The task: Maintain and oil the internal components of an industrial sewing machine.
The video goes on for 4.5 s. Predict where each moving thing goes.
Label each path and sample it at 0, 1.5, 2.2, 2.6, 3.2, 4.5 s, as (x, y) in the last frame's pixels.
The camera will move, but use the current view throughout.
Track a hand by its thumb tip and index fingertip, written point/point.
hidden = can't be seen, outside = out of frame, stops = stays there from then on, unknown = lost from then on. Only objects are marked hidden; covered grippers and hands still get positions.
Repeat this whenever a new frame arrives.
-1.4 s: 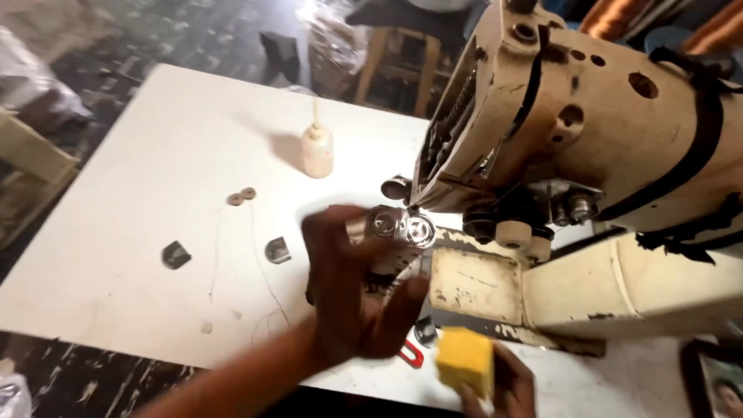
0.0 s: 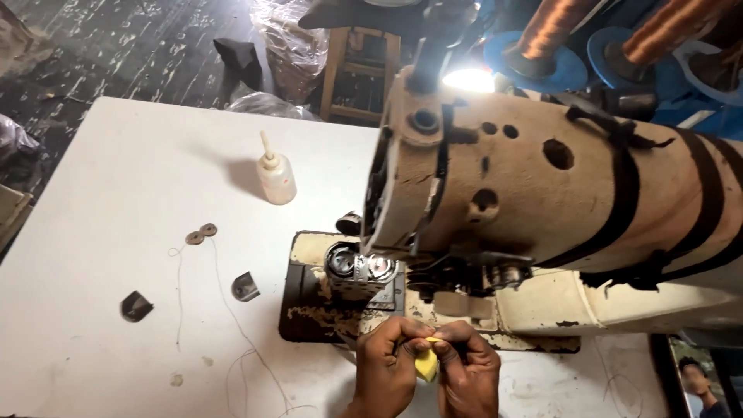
yellow sponge block: (426, 362) (417, 297) stops
red thread snips: (370, 369) (370, 369) (370, 369) (370, 369) (380, 354) (412, 294)
small yellow sponge piece: hidden (403, 327) (366, 340) (354, 337) (340, 328) (374, 281)
left hand: (424, 337)/(424, 337) (357, 324)/(360, 326) (370, 341)/(368, 331) (349, 330)/(355, 333) (342, 336)/(341, 314) (367, 308)/(364, 294)
right hand: (426, 343)/(430, 343) (422, 325)/(418, 327) (387, 338)/(383, 332) (406, 343)/(403, 345) (407, 376)/(407, 356) (463, 316)/(463, 301)

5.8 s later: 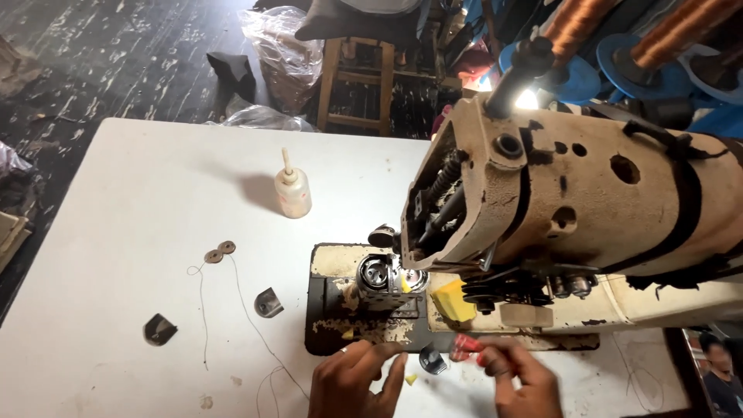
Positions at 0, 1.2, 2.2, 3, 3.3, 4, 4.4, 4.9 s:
yellow sponge block: (453, 302) (402, 378) (455, 289) (434, 304) stops
red thread snips: (467, 347) (471, 362) (471, 362) (471, 362) (471, 362) (452, 360) (467, 372) (464, 345)
small yellow sponge piece: hidden hidden (489, 321) (411, 356) (410, 347) (367, 259) (378, 256) (380, 256)
left hand: (406, 359)/(399, 349) (420, 388)/(413, 345) (465, 308)/(461, 287) (396, 339)/(403, 354) (371, 352)/(371, 352) (354, 271)/(360, 260) (365, 266)/(375, 255) (370, 262)/(367, 257)
right hand: (508, 345)/(504, 336) (417, 380)/(413, 357) (500, 328)/(498, 311) (429, 351)/(424, 349) (425, 347)/(420, 340) (446, 364)/(452, 344) (482, 376)/(480, 355) (469, 370)/(488, 350)

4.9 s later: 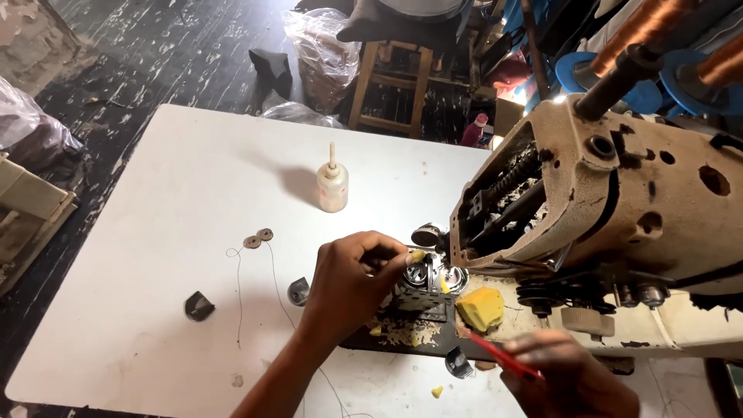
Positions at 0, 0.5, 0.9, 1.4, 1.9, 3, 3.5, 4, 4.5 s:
red thread snips: (497, 352) (448, 298) (444, 288) (442, 283) (444, 284) (418, 280) (424, 285) (431, 288) (419, 291)
left hand: (406, 260)/(403, 256) (404, 265)/(402, 255) (398, 270)/(401, 255) (401, 276)/(396, 255) (406, 274)/(407, 261) (403, 273)/(387, 264) (401, 275)/(382, 257) (394, 279)/(382, 245) (416, 282)/(419, 240)
right hand: (500, 377)/(522, 359) (481, 310)/(474, 295) (478, 303)/(486, 286) (470, 299)/(485, 285) (466, 300)/(490, 286) (455, 288)/(460, 268) (472, 295)/(482, 279) (468, 305)/(495, 298) (442, 302)/(464, 286)

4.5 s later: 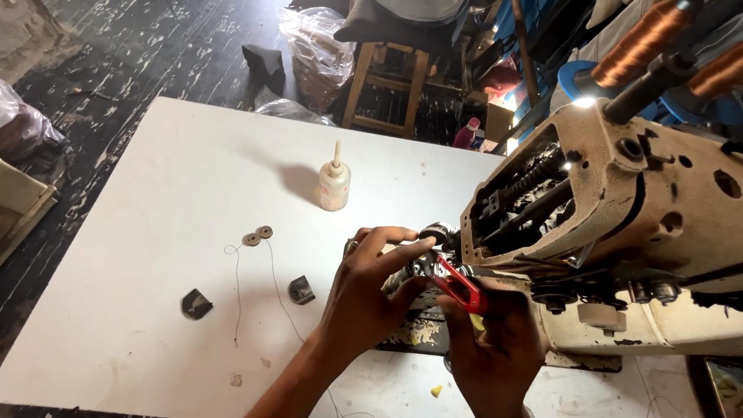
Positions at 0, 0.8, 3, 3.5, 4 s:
red thread snips: (456, 284) (475, 374) (519, 376) (519, 376) hidden
plastic oil bottle: (333, 186) (333, 186) hidden hidden (520, 340)
left hand: (427, 280)/(433, 239) (349, 197)/(314, 166) (416, 303)/(404, 296) (379, 312)/(368, 297) (364, 324)/(355, 318)
right hand: (453, 299)/(475, 284) (495, 379)/(490, 354) unknown

